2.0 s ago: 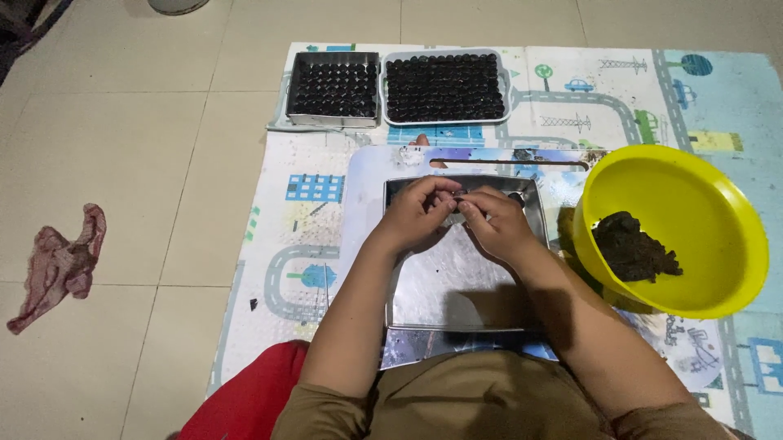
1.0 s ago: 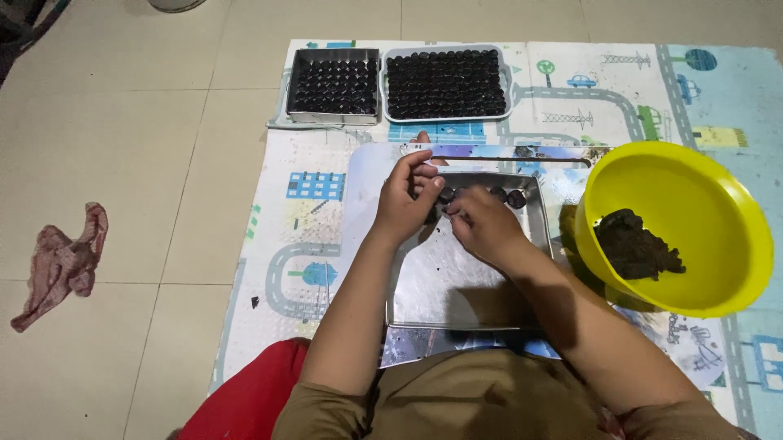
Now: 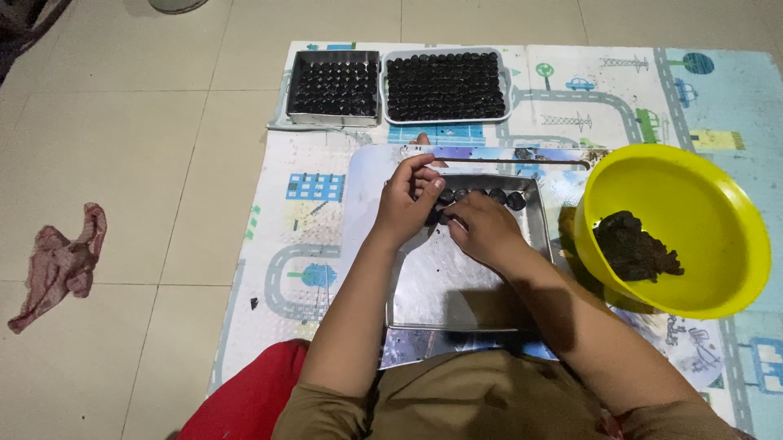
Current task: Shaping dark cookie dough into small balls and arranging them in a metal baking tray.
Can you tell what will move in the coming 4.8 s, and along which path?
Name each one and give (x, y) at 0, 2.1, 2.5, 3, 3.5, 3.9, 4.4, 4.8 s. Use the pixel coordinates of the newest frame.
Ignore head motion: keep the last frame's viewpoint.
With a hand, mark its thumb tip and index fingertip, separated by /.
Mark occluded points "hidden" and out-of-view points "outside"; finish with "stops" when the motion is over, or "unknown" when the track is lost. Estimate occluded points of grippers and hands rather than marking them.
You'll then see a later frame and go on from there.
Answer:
small dark cookie dough disc: (444, 219) (458, 207) stops
right hand: (454, 228)/(449, 216) outside outside (692, 218)/(683, 203) (678, 249)/(655, 249) (678, 248)/(660, 241) (676, 244)/(661, 246) (680, 258)/(677, 254)

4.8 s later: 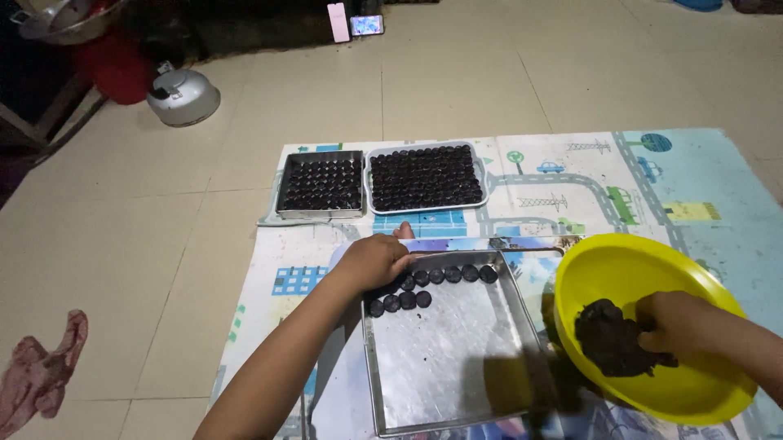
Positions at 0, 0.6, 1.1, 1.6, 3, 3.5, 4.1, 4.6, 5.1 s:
left hand: (410, 259)/(403, 260) (408, 285)/(408, 271) (312, 310)/(314, 297) (356, 288)/(356, 273) (397, 245)/(400, 230) (403, 260)/(414, 227) (415, 258)/(417, 239) stops
right hand: (651, 344)/(648, 338) (663, 334)/(652, 332) (625, 363)/(611, 356) (632, 359)/(622, 356) (433, 260)/(430, 231) (425, 266)/(422, 240) (428, 256)/(423, 240) (422, 263)/(420, 244) (423, 259)/(425, 246)

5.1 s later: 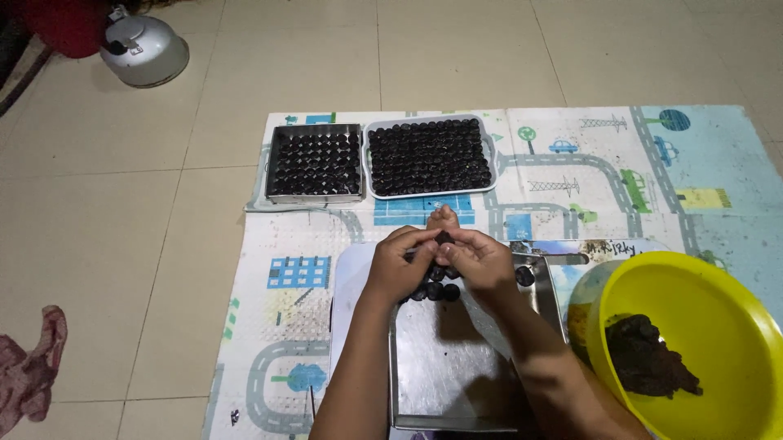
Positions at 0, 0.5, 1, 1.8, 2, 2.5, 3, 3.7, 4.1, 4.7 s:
left hand: (436, 245)/(440, 231) (441, 255)/(438, 236) (444, 252)/(447, 236) (440, 246)/(449, 227) (447, 254)/(444, 218) (438, 243)/(436, 228) (440, 250)/(435, 254) (437, 243)/(430, 272) (441, 246)/(432, 268) (449, 256)/(432, 271)
right hand: (444, 248)/(446, 232) (449, 241)/(445, 239) (454, 234)/(445, 245) (454, 234)/(443, 244) (458, 232)/(448, 238) (450, 239)/(439, 240) (434, 259)/(434, 235) (434, 263)/(438, 249) (437, 263)/(437, 248) (440, 256)/(436, 246)

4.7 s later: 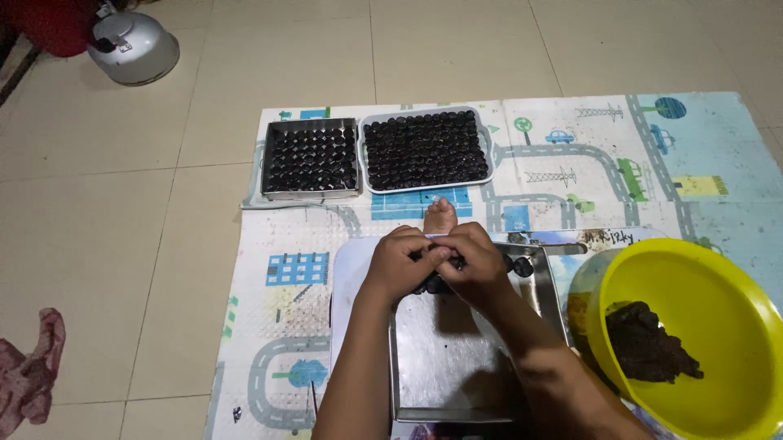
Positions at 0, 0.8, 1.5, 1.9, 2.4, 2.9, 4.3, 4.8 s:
left hand: (446, 249)/(429, 263) (433, 237)/(427, 258) (439, 244)/(435, 258) (441, 243)/(437, 256) (436, 240)/(435, 250) (408, 235)/(415, 241) (402, 226)/(410, 224) (416, 239)/(415, 243)
right hand: (438, 249)/(434, 238) (430, 252)/(433, 236) (435, 247)/(438, 239) (440, 249)/(439, 236) (432, 252)/(434, 237) (413, 252)/(414, 237) (416, 246)/(439, 237) (407, 249)/(407, 219)

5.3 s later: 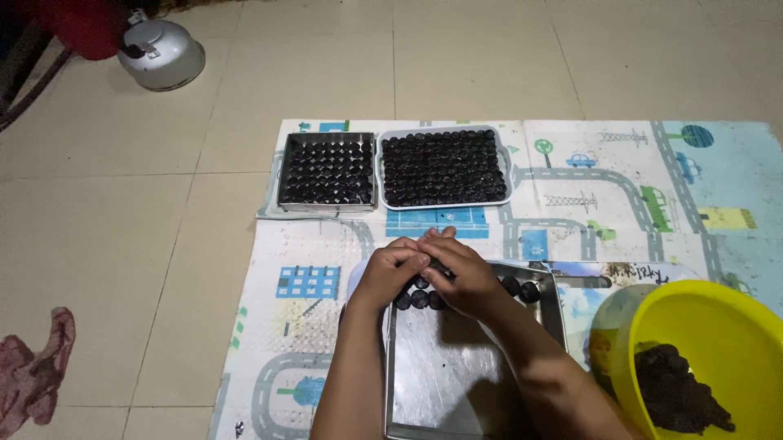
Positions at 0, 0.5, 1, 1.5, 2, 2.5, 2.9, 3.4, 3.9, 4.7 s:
right hand: (424, 271)/(418, 248) (422, 268)/(421, 261) (420, 275)/(421, 249) (427, 269)/(423, 242) (422, 275)/(427, 253) (421, 279)/(425, 264) (420, 282)/(419, 256) (427, 274)/(424, 260) (424, 274)/(425, 265) (420, 280)/(422, 248)

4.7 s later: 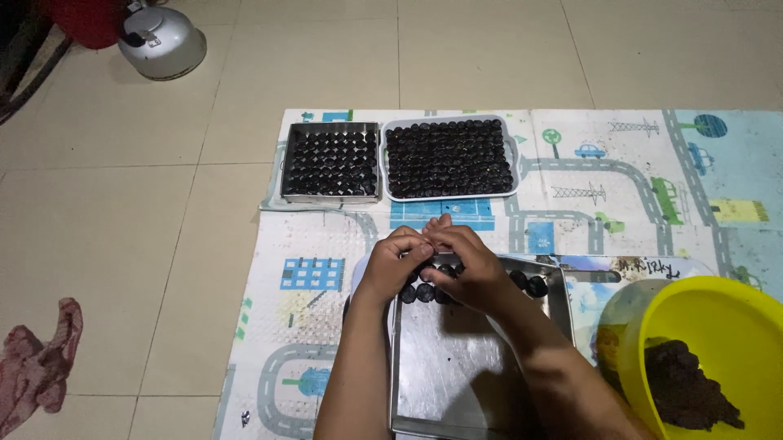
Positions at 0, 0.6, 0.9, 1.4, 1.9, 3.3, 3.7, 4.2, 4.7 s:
small dark cookie dough disc: hidden hidden hidden (418, 234) (421, 229) (434, 238) stops
left hand: (434, 250)/(431, 256) (430, 243)/(431, 251) (426, 238)/(429, 245) (423, 234)/(424, 241) (420, 234)/(428, 230) (431, 245)/(425, 234) (432, 247)/(426, 238) (433, 251)/(429, 241) (432, 253)/(428, 248)
right hand: (423, 271)/(425, 240) (426, 262)/(424, 226) (426, 261)/(423, 228) (427, 263)/(424, 224) (428, 258)/(433, 215) (434, 247)/(432, 239) (436, 245)/(435, 242) (435, 249)/(437, 247) (437, 246)/(436, 240)

